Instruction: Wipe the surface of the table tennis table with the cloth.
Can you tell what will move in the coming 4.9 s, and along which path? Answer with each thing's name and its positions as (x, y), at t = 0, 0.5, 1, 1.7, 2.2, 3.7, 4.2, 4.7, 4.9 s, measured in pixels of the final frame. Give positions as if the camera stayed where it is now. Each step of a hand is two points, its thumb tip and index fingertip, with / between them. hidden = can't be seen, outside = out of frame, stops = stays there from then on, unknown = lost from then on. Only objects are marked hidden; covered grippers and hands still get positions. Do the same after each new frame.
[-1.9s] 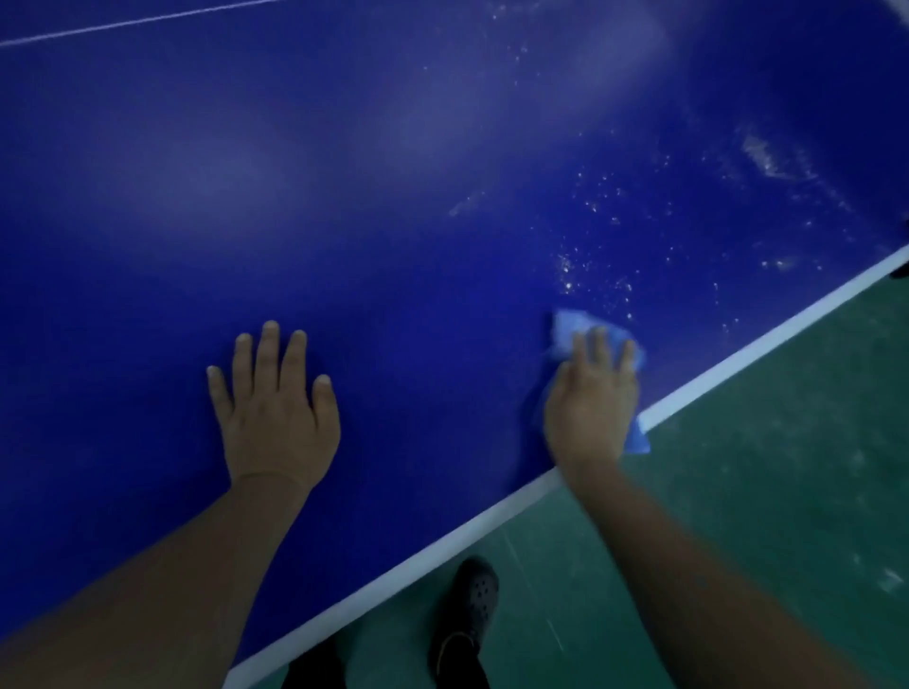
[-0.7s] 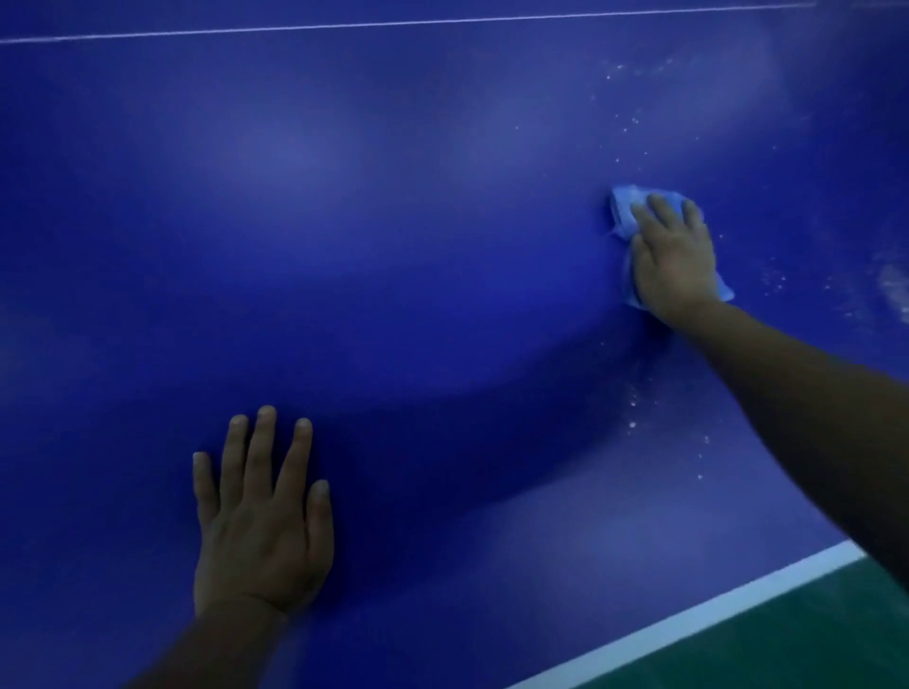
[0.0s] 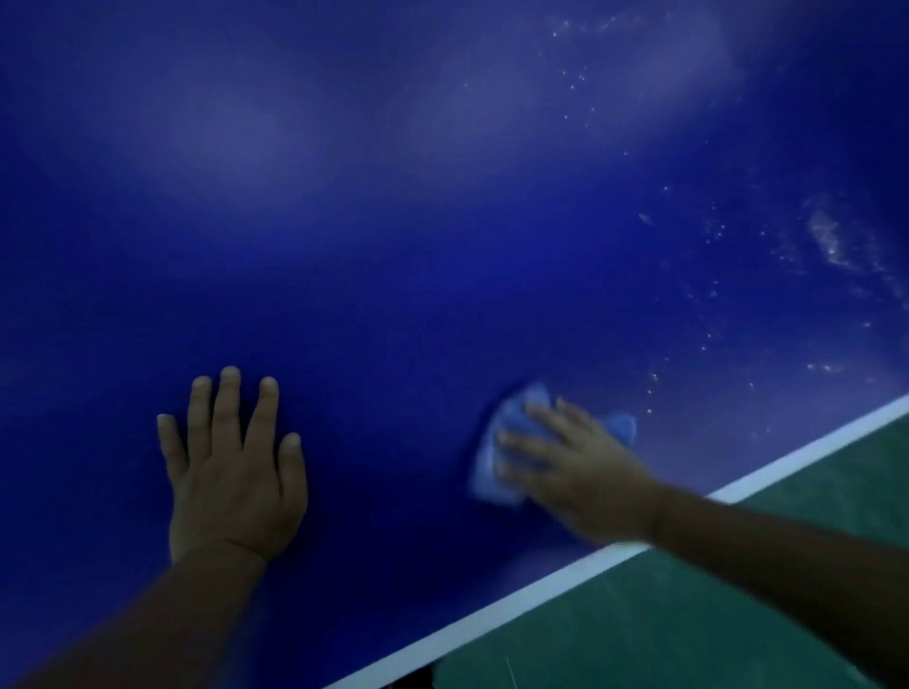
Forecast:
blue cloth: (540, 449) (532, 480) (519, 506) (576, 436) (515, 205) (439, 83) outside outside (456, 33)
left hand: (288, 433)/(259, 380) (281, 431)/(253, 380) (282, 432)/(253, 380) (287, 437)/(256, 383) (315, 333)/(274, 312) (381, 219)/(338, 201) stops
right hand: (528, 480)/(494, 454) (505, 498)/(491, 453) (499, 517)/(493, 464) (547, 445)/(532, 406) (508, 223)/(476, 205) (424, 89)/(413, 48) outside outside (439, 34)/(423, 10)

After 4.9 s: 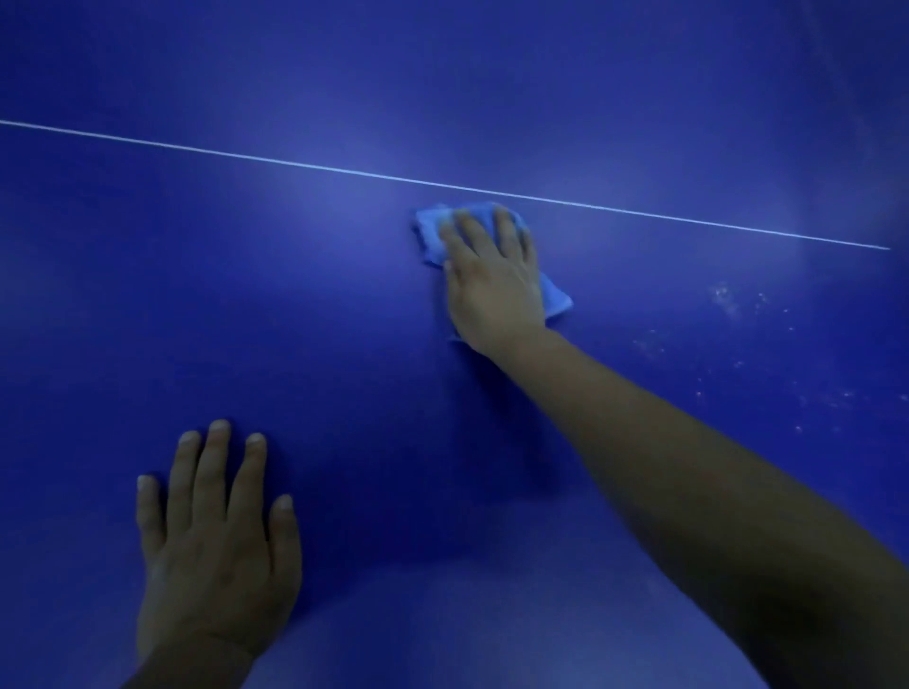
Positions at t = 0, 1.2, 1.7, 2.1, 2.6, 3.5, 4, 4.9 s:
blue cloth: (486, 264) (653, 311) (672, 454) outside outside outside outside outside
left hand: (280, 497)/(247, 444) (282, 497)/(245, 438) (288, 494)/(248, 436) outside/(321, 676) outside outside stops
right hand: (462, 265)/(457, 230) (628, 307)/(614, 272) (638, 463)/(615, 418) outside outside outside outside outside

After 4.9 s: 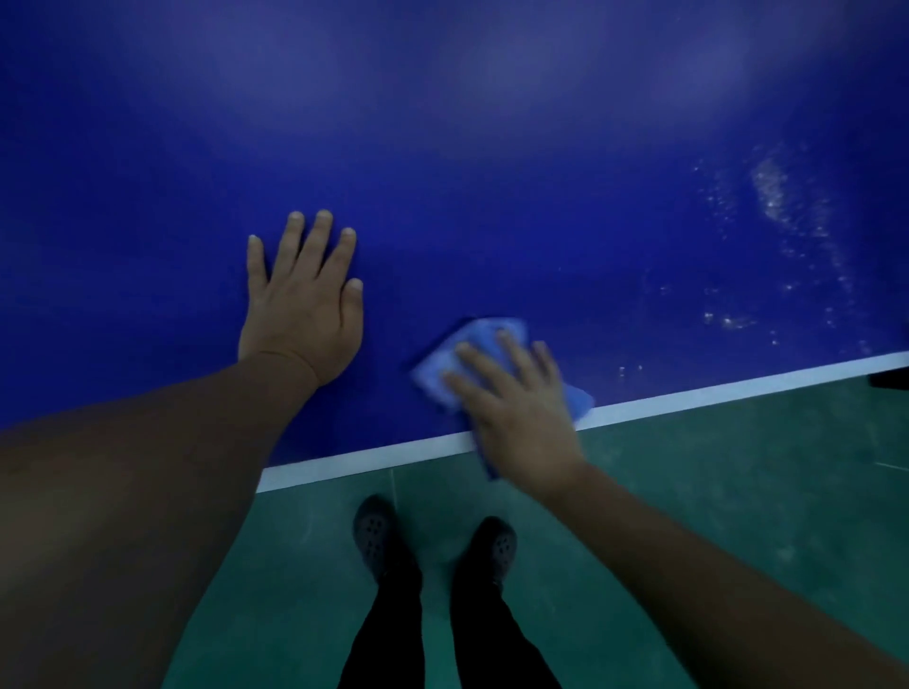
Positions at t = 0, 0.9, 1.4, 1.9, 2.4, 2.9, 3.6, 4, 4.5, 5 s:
blue cloth: (497, 386) (562, 315) (613, 360) (633, 344) (628, 159) outside outside outside outside outside
left hand: (352, 278)/(339, 229) (360, 280)/(350, 236) (444, 307)/(424, 254) (470, 290)/(450, 247) (498, 163)/(473, 138) (520, 31)/(488, 12) (516, 43)/(486, 19) stops
right hand: (480, 405)/(452, 368) (541, 321)/(545, 272) (597, 361)/(588, 319) (600, 348)/(585, 320) (606, 165)/(578, 148) outside outside outside outside (663, 0)/outside

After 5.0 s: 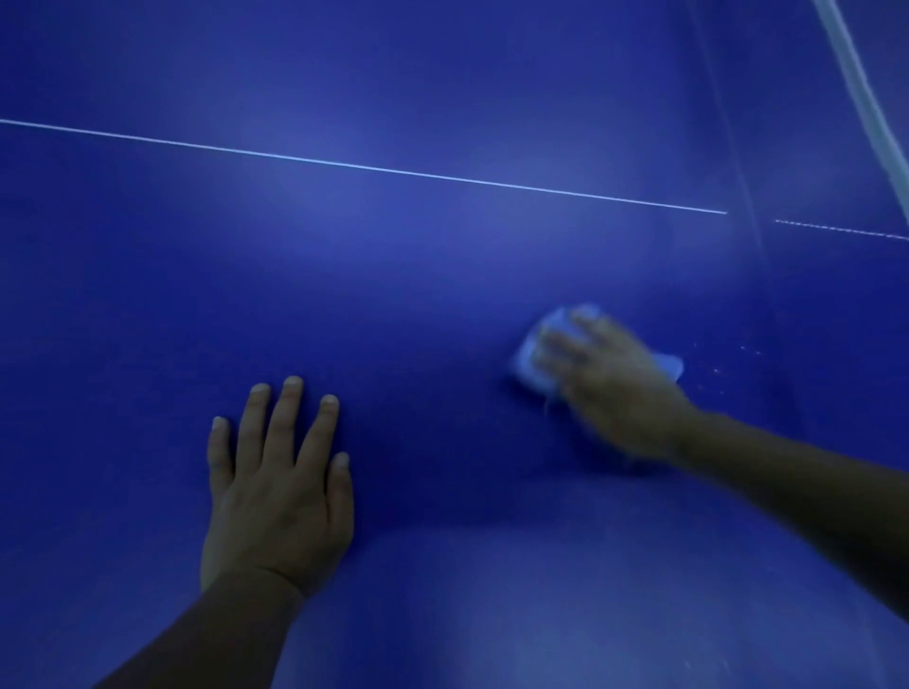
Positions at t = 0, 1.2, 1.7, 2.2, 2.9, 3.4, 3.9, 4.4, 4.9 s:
blue cloth: (588, 367) hidden (543, 510) outside outside outside outside outside outside
left hand: (335, 455)/(317, 401) (337, 461)/(318, 398) outside/(318, 612) outside/(335, 648) outside/(336, 658) outside/(335, 659) outside/(337, 662) outside/(336, 659) outside/(337, 654)

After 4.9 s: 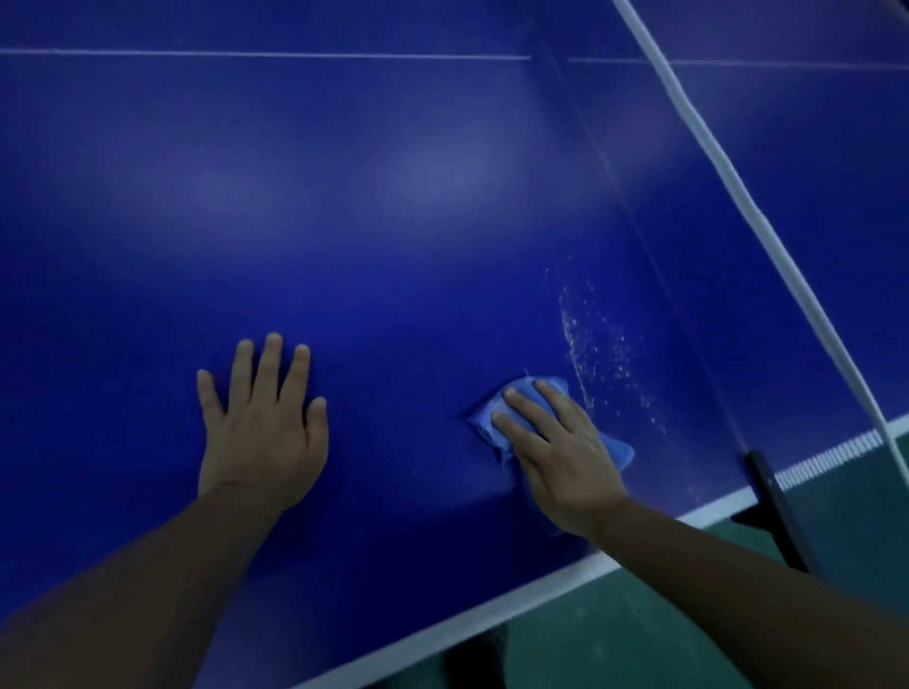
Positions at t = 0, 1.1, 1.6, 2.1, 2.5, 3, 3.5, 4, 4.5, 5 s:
blue cloth: (545, 440) (504, 156) (519, 39) (524, 34) (505, 41) (558, 164) (596, 215) (555, 238) (525, 243) (602, 212)
left hand: (315, 395)/(294, 347) (421, 198)/(395, 178) (422, 191)/(394, 170) (425, 185)/(393, 175) (425, 185)/(391, 184) (422, 201)/(393, 185) (426, 191)/(395, 178) (427, 183)/(396, 165) stops
right hand: (517, 446)/(496, 411) (487, 148)/(481, 127) (504, 36)/(508, 19) (511, 35)/(510, 19) (490, 35)/(485, 26) (538, 161)/(527, 146) (576, 212)/(564, 197) (552, 257)/(521, 249) (524, 259)/(493, 255) (590, 207)/(578, 186)

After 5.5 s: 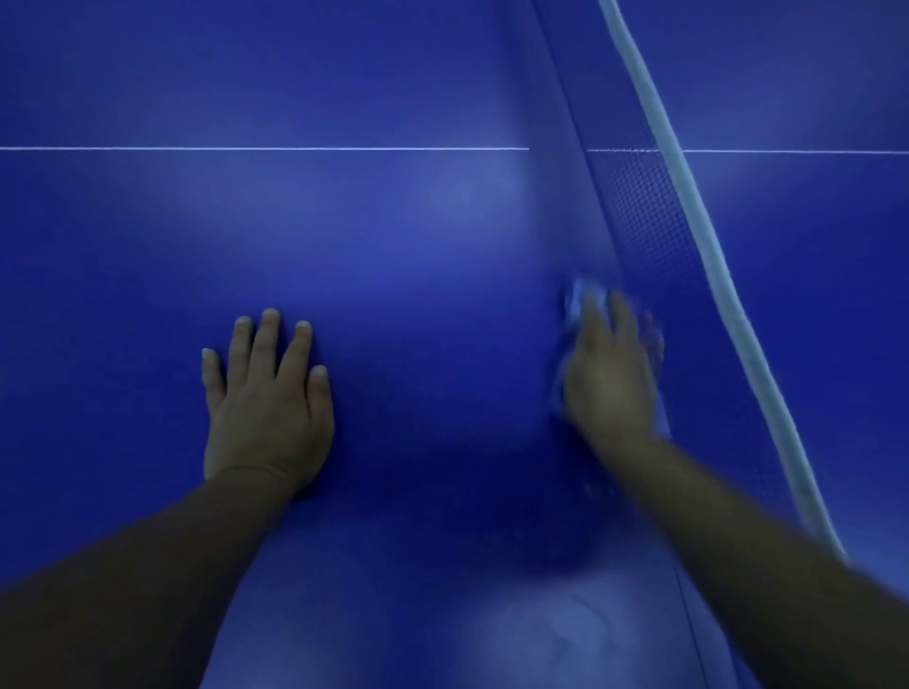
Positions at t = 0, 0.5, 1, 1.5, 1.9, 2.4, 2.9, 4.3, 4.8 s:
blue cloth: (605, 355) (531, 548) (410, 584) (378, 644) (318, 656) outside outside outside outside
left hand: (316, 369)/(294, 322) (316, 368)/(297, 322) (126, 590)/(118, 513) (128, 581)/(132, 514) (120, 588)/(126, 511) outside outside outside outside/(411, 641)
right hand: (594, 346)/(594, 293) (502, 546)/(478, 496) (387, 629)/(344, 593) outside/(314, 670) outside/(246, 671) outside outside outside outside

